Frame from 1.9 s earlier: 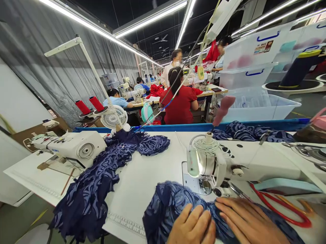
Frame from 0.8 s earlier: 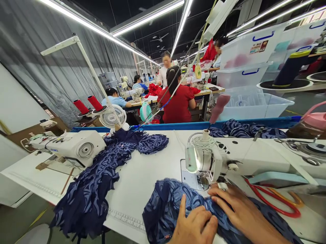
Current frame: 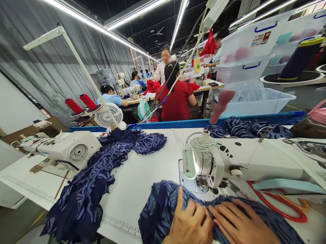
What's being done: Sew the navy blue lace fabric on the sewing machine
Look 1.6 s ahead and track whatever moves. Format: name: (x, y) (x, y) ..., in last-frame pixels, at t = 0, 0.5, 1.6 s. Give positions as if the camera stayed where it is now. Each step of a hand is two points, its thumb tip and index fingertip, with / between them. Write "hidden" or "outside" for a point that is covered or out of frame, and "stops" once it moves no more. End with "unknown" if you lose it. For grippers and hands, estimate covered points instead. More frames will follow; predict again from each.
navy blue lace garment: (205, 210) (205, 213) (206, 216)
left hand: (209, 217)/(208, 211) (217, 230)/(208, 210) outside/(214, 234)
right hand: (228, 222)/(212, 215) (224, 223)/(213, 211) (217, 198)/(212, 196)

